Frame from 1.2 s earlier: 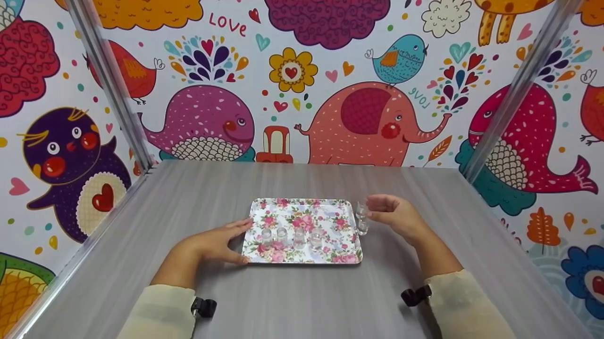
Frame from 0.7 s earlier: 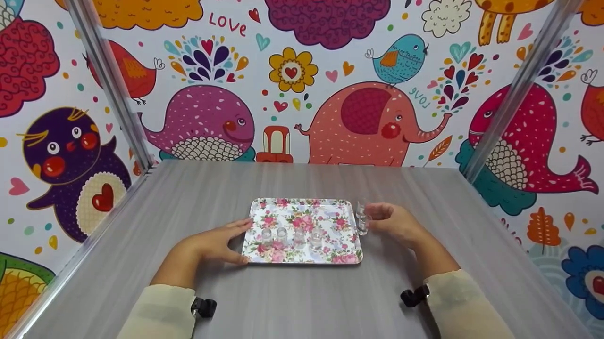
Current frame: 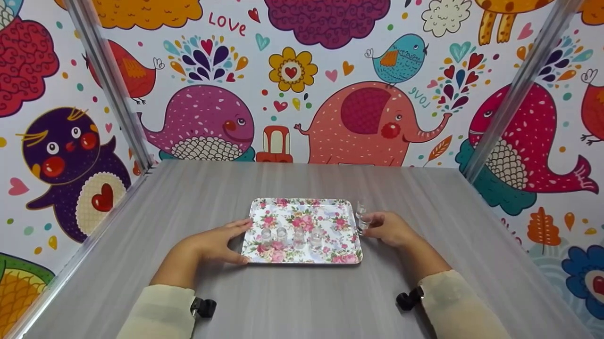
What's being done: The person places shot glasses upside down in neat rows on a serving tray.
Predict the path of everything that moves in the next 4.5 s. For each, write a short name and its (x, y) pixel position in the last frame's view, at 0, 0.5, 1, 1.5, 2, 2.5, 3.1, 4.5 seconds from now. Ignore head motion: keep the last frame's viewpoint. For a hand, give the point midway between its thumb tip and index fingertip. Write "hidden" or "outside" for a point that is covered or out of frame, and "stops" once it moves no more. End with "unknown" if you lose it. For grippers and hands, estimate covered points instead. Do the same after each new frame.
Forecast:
clear shot glass: (362, 225) (361, 221) (361, 214) (356, 211) (345, 212) (344, 212) (345, 216) (335, 237)
right hand: (361, 232) (361, 228) (358, 223) (350, 219) (338, 220) stops

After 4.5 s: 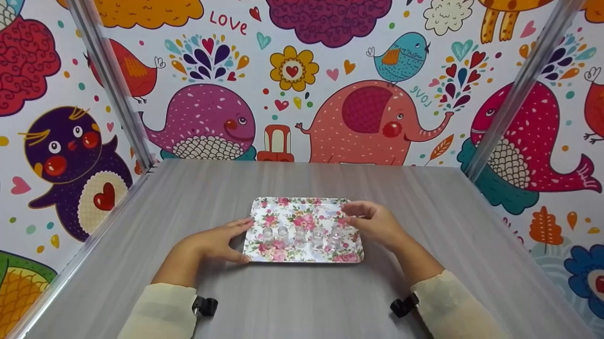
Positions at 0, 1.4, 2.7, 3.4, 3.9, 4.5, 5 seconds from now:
clear shot glass: hidden (363, 210) (355, 202) (354, 203) (363, 208) (354, 227) (352, 234)
right hand: (344, 218) (363, 214) (352, 206) (354, 206) (356, 210) (351, 230) (349, 235)

